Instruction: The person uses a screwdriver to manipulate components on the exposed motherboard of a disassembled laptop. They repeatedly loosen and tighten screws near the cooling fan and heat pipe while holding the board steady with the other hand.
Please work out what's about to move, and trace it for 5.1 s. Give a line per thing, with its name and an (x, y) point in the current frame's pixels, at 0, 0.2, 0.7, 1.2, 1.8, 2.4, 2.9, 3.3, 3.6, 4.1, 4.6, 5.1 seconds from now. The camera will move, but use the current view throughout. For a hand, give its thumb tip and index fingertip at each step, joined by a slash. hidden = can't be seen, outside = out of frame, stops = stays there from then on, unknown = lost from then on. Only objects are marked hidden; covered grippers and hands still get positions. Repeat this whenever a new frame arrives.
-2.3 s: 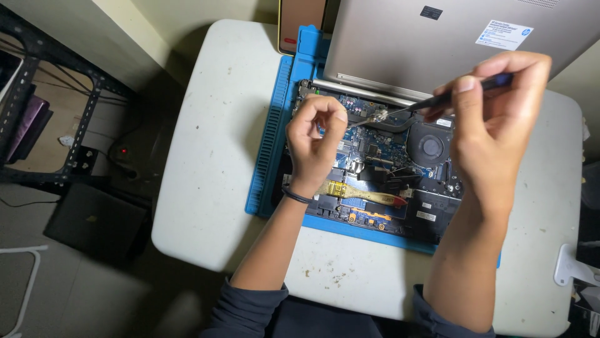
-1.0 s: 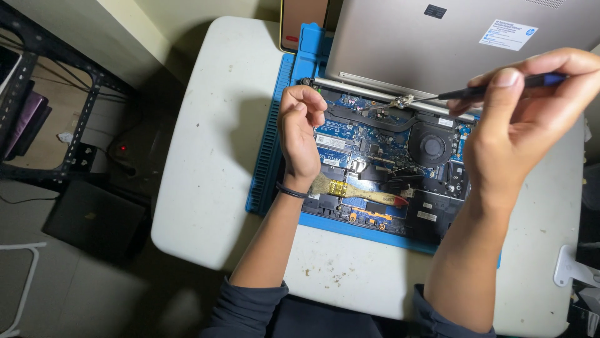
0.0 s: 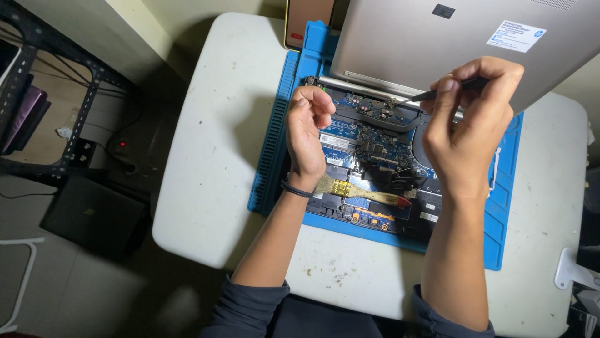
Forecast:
black and blue precision screwdriver with screws clustered on its shaft: (427, 96) (424, 96) (415, 98) (419, 97) (422, 96) (426, 97) (429, 99) (428, 97) (429, 97) (372, 90) (326, 79) (378, 95)
left hand: (305, 104)/(328, 105) (306, 103)/(328, 105) (311, 104)/(333, 107) (355, 128)/(365, 110) (351, 129)/(362, 111) (350, 130)/(362, 111) (349, 130)/(361, 112) (349, 130)/(361, 112) (350, 129)/(362, 111) (319, 132)/(330, 110) (291, 132)/(300, 108) (318, 134)/(328, 112)
right hand: (456, 80)/(466, 79) (452, 80)/(464, 79) (434, 89)/(444, 87) (445, 94)/(440, 65) (447, 85)/(446, 62) (442, 76)/(466, 85) (451, 78)/(466, 89) (447, 78)/(469, 83) (450, 80)/(464, 88) (382, 77)/(382, 67) (314, 75)/(316, 61) (389, 74)/(403, 82)

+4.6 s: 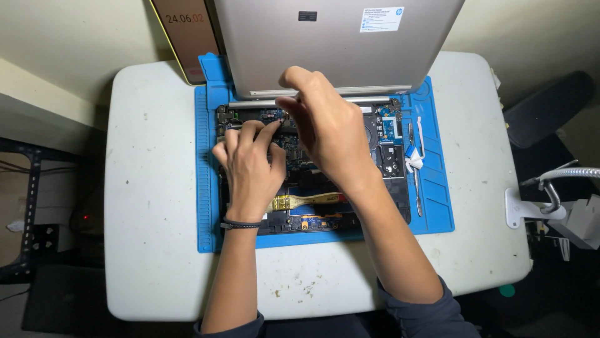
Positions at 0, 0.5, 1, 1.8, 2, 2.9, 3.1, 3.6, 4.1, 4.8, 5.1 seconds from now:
black and blue precision screwdriver with screws clustered on its shaft: (297, 100) (349, 111) (361, 113) (356, 113) (357, 114) (348, 121) (353, 116) (363, 116) (357, 116) (345, 125) (352, 119)
left hand: (273, 148)/(280, 125) (299, 148)/(308, 126) (304, 148)/(312, 127) (303, 150)/(310, 130) (303, 150)/(310, 131) (304, 148)/(311, 128) (304, 149)/(312, 128) (304, 149)/(313, 129) (303, 149)/(312, 128) (307, 150)/(313, 127) (309, 147)/(314, 129)
right hand: (286, 95)/(285, 84) (358, 90)/(371, 97) (381, 96)/(387, 103) (374, 89)/(387, 95) (385, 94)/(382, 83) (370, 103)/(356, 99) (375, 96)/(377, 96) (381, 95)/(384, 102) (374, 98)/(382, 97) (361, 115)/(363, 106) (366, 101)/(379, 103)

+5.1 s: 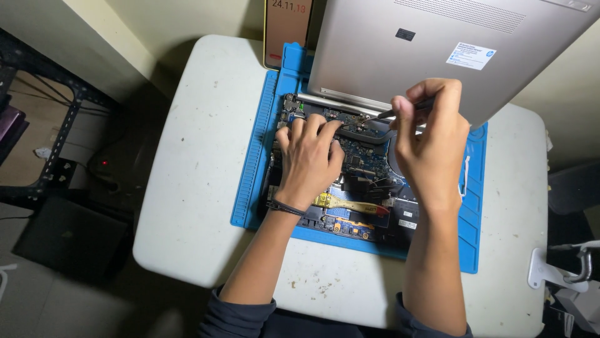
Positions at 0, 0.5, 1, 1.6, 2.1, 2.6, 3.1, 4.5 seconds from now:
black and blue precision screwdriver with screws clustered on its shaft: (387, 114) (409, 119) (386, 114) (405, 114) (408, 114) (408, 114) (407, 114) (401, 120)
left hand: (334, 142)/(339, 126) (353, 139)/(355, 127) (333, 127)/(337, 116) (347, 134)/(348, 125) (350, 135)/(349, 126) (349, 134)/(348, 125) (351, 133)/(347, 127) (345, 138)/(345, 135)
right hand: (402, 97)/(415, 99) (438, 89)/(454, 95) (408, 102)/(423, 102) (434, 92)/(446, 88) (436, 90)/(447, 87) (435, 91)/(447, 85) (433, 95)/(446, 85) (426, 101)/(432, 91)

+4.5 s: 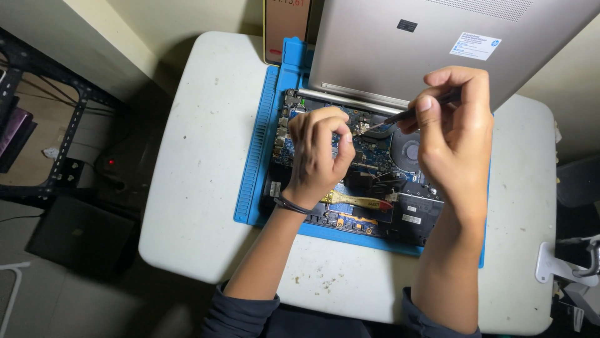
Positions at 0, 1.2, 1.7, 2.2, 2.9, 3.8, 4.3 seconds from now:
black and blue precision screwdriver with screws clustered on its shaft: (402, 116) (453, 113) (452, 113) (455, 112) (459, 112) (462, 114) (457, 118)
left hand: (345, 135)/(345, 132) (360, 133)/(353, 128) (361, 134)/(356, 129) (359, 133)/(354, 128) (357, 132)/(360, 128) (361, 135)/(357, 122) (360, 133)/(357, 129)
right hand: (428, 96)/(434, 86) (506, 86)/(520, 82) (503, 86)/(519, 82) (506, 85)/(527, 81) (510, 87)/(530, 80) (516, 91)/(535, 83) (507, 94)/(526, 87)

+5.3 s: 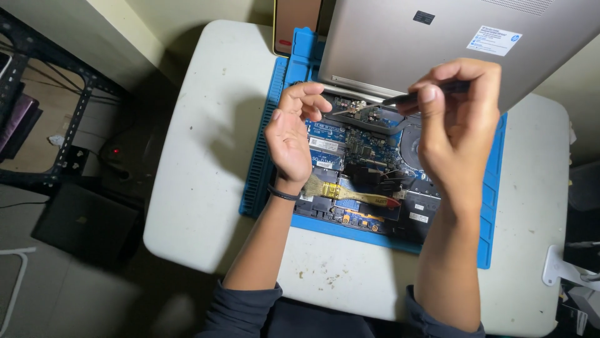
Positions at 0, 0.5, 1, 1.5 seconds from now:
black and blue precision screwdriver with screws clustered on its shaft: (398, 100) (372, 104) (368, 106) (358, 106)
left hand: (279, 114)/(320, 90) (274, 110)/(318, 94) (279, 111)/(322, 97) (315, 109)/(333, 101)
right hand: (431, 82)/(441, 77) (394, 90)/(401, 88) (387, 92)/(394, 92) (377, 95)/(376, 89)

